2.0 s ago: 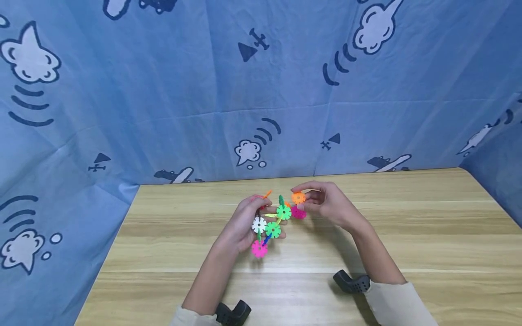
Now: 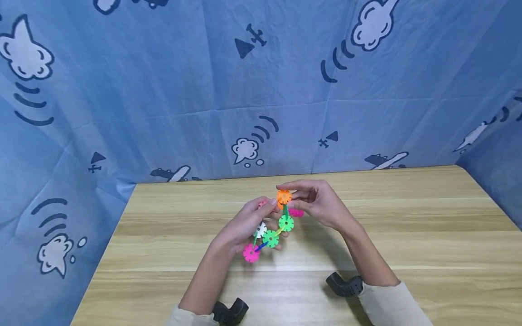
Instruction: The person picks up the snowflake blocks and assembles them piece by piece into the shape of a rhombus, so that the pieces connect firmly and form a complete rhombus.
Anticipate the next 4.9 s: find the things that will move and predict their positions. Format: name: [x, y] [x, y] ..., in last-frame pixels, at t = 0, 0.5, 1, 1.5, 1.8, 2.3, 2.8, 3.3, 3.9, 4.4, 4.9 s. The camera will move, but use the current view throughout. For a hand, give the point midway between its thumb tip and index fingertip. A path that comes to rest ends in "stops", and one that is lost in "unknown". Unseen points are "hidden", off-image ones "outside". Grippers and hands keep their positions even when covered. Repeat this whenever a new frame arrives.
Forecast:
multicolored snowflake block assembly: [269, 230] [261, 220] [251, 210] [253, 211] [255, 213] [258, 215] [262, 219] [268, 224] [272, 231] stops
orange snowflake block: [284, 197] [267, 183] [249, 174] [252, 176] [255, 178] [261, 180] [267, 185] [277, 191] [276, 192] [277, 192] [271, 197]
yellow snowflake block: [269, 213] [269, 213] [269, 213] [280, 205] [300, 205] [307, 211] [304, 207] [298, 195] [291, 193] [290, 188] [282, 193]
orange snowflake block: [280, 206] [280, 206] [280, 206] [291, 200] [310, 196] [316, 201] stops
pink snowflake block: [296, 212] [296, 212] [296, 212] [305, 202] hidden hidden hidden hidden hidden hidden hidden
left hand: [288, 207] [272, 194] [257, 185] [259, 186] [262, 188] [267, 190] [273, 194] [281, 199] [282, 203] [283, 204] [285, 199]
right hand: [293, 198] [297, 195] [286, 207] [292, 213] [313, 209] [315, 213] [316, 207] [309, 195] [303, 193] [302, 189] [294, 193]

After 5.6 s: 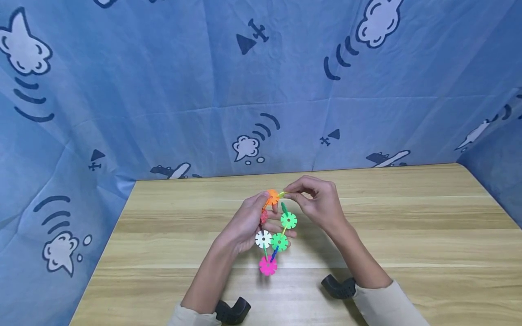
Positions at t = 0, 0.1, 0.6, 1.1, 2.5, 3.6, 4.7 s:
yellow snowflake block: [281, 195] [280, 195] [279, 194] [277, 183] [274, 180] [279, 185] [285, 190]
orange snowflake block: [318, 200] [318, 200] [318, 200] [318, 200] [321, 202] [306, 188] [295, 182]
right hand: [295, 195] [294, 195] [294, 194] [308, 185] [327, 204] [315, 187] [304, 181]

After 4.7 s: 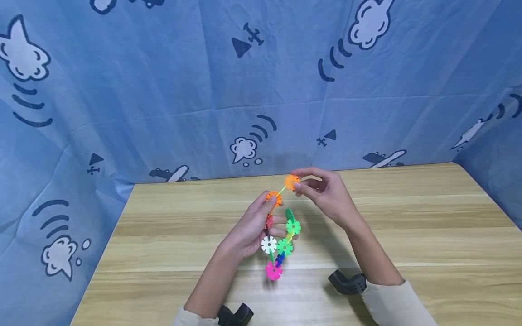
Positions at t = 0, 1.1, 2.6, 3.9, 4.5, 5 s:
yellow snowflake block: [282, 190] [279, 190] [273, 184] [274, 184] [280, 188] [280, 188]
orange snowflake block: [292, 182] [286, 182] [278, 175] [280, 176] [289, 183] [286, 181]
pink snowflake block: hidden hidden [334, 207] [304, 190] [293, 189] [286, 193]
right hand: [300, 182] [298, 180] [337, 212] [311, 191] [303, 188] [295, 192]

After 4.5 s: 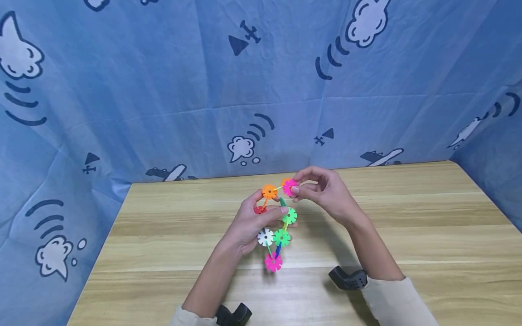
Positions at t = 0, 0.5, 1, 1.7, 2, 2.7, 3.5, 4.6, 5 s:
orange snowflake block: [270, 192] [269, 192] [268, 191] [268, 190] [266, 189] [265, 189] [265, 193] [280, 204] [275, 188]
yellow snowflake block: [278, 187] [277, 187] [276, 185] [274, 185] [273, 183] [270, 184] [265, 186] [280, 193] [286, 186]
orange snowflake block: [286, 182] [284, 180] [281, 179] [279, 178] [276, 178] [272, 180] [264, 179] [279, 182] [295, 184]
pink snowflake block: [290, 188] [284, 192] [281, 192] [281, 193] [278, 191] [278, 192] [277, 194] [290, 202] [291, 203]
left hand: [294, 200] [295, 200] [293, 198] [293, 197] [292, 196] [290, 196] [288, 196] [301, 202] [303, 208]
right hand: [301, 187] [293, 191] [291, 192] [291, 190] [291, 191] [290, 197] [288, 197] [294, 182] [301, 184]

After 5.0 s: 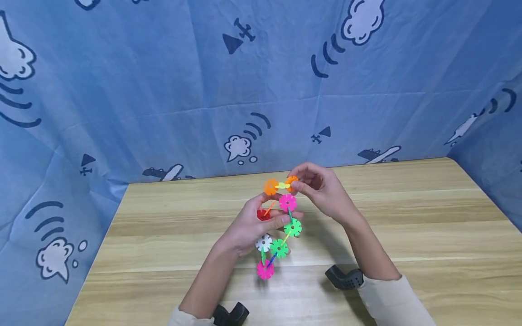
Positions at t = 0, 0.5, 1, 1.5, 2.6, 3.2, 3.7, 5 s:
multicolored snowflake block assembly: [276, 235] [275, 231] [279, 231] [282, 231] [279, 231] [279, 231] [278, 230] [287, 232]
orange snowflake block: [272, 187] [269, 177] [271, 167] [268, 168] [263, 172] [266, 172] [269, 171] [282, 190]
yellow snowflake block: [282, 186] [280, 180] [280, 173] [277, 175] [271, 180] [272, 180] [279, 175] [291, 183]
orange snowflake block: [292, 184] [290, 181] [288, 179] [285, 182] [278, 188] [279, 187] [288, 180] [298, 175]
left hand: [300, 207] [297, 204] [294, 201] [294, 200] [293, 199] [293, 200] [293, 199] [295, 206]
right hand: [297, 184] [299, 180] [298, 178] [297, 180] [291, 186] [292, 185] [298, 175] [304, 170]

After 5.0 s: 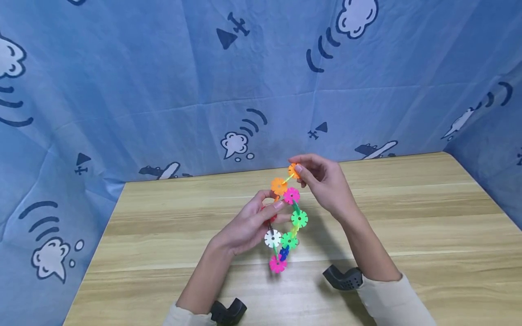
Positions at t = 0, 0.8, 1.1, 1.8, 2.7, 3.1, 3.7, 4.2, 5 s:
multicolored snowflake block assembly: [284, 228] [281, 221] [281, 222] [279, 222] [273, 221] [275, 221] stops
orange snowflake block: [279, 187] [282, 187] [280, 188] [277, 188] [272, 187] [274, 187] [273, 186] [270, 185] [265, 183]
yellow snowflake block: [287, 179] [289, 178] [287, 179] [285, 178] [281, 178] [282, 179] [277, 173] [275, 174] [268, 171]
orange snowflake block: [294, 171] [295, 169] [292, 169] [291, 169] [288, 169] [288, 170] [282, 164] [280, 165] [271, 162]
pink snowflake block: [291, 196] [295, 191] [293, 191] [290, 193] [285, 192] [287, 192] [289, 191] [285, 189] [283, 188]
left hand: [292, 202] [290, 191] [290, 192] [289, 192] [282, 191] [285, 192] [282, 189] [276, 185] [273, 185]
right hand: [301, 166] [300, 165] [298, 164] [295, 164] [291, 165] [292, 166] [298, 159] [311, 180] [337, 203]

